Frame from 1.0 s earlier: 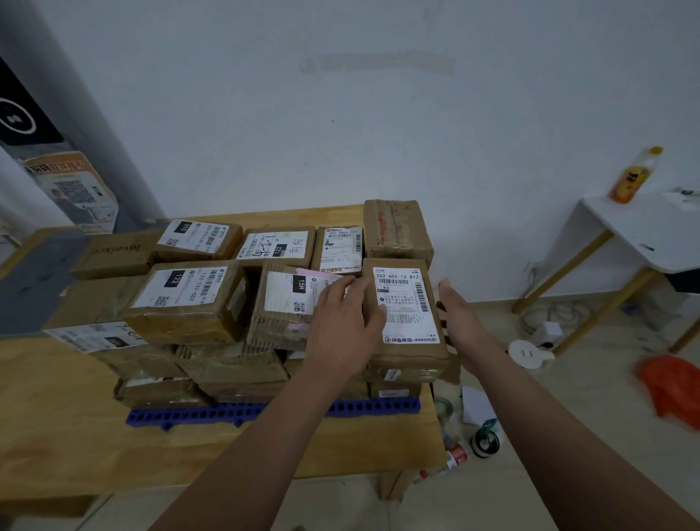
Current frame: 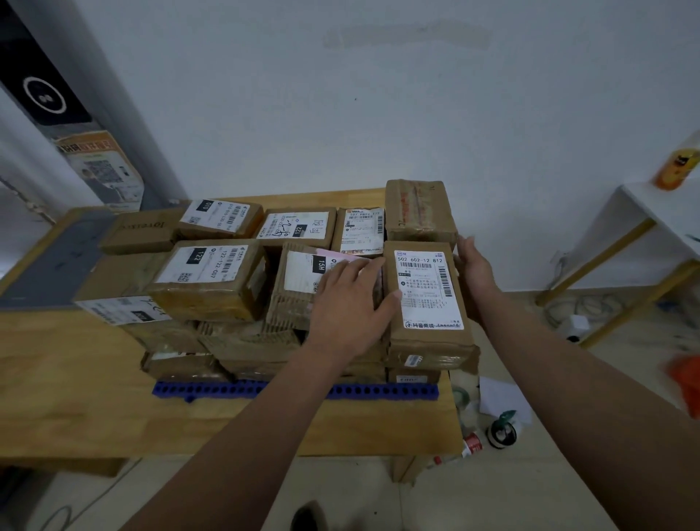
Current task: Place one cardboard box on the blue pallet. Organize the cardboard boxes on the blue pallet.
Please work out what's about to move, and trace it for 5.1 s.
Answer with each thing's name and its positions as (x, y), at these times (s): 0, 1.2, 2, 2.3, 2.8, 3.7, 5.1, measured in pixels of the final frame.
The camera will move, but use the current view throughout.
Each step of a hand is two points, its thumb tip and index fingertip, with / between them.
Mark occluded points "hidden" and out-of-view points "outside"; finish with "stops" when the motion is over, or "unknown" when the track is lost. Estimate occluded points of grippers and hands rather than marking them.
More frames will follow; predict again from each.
left hand: (397, 287)/(380, 254) (391, 279)/(373, 250) (357, 248)/(345, 230) (355, 255)/(343, 236) (358, 259)/(348, 237) (178, 241)/(180, 215) (131, 228)/(138, 211)
right hand: (466, 228)/(449, 242) (448, 274)/(418, 288) (476, 223)/(454, 238) (451, 259)/(434, 276) (459, 257)/(446, 269) (260, 211)/(254, 174) (181, 222)/(186, 200)

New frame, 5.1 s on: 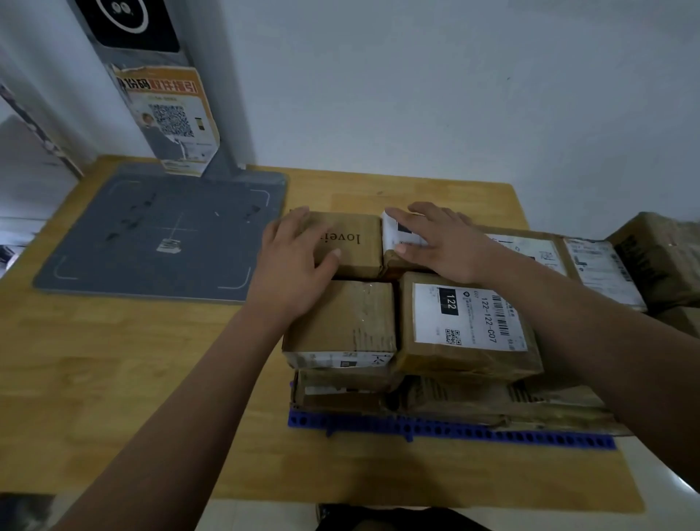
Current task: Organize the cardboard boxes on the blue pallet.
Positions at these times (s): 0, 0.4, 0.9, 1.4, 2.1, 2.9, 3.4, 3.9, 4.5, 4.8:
left hand: (335, 245)/(329, 216) (255, 289)/(251, 272) (290, 309)/(290, 284) (303, 335)/(302, 323) (282, 286)/(276, 264) (474, 271)/(487, 237) (528, 327)/(529, 281) (520, 326)/(531, 278) (542, 286)/(533, 244) (547, 264)/(518, 239)
right hand: (398, 243)/(390, 207) (354, 251)/(345, 212) (345, 258)/(338, 228) (376, 252)/(369, 215) (400, 257)/(399, 222) (449, 382)/(438, 328) (446, 504)/(419, 461) (450, 463)/(429, 409) (519, 450)/(507, 421) (504, 452)/(488, 413)

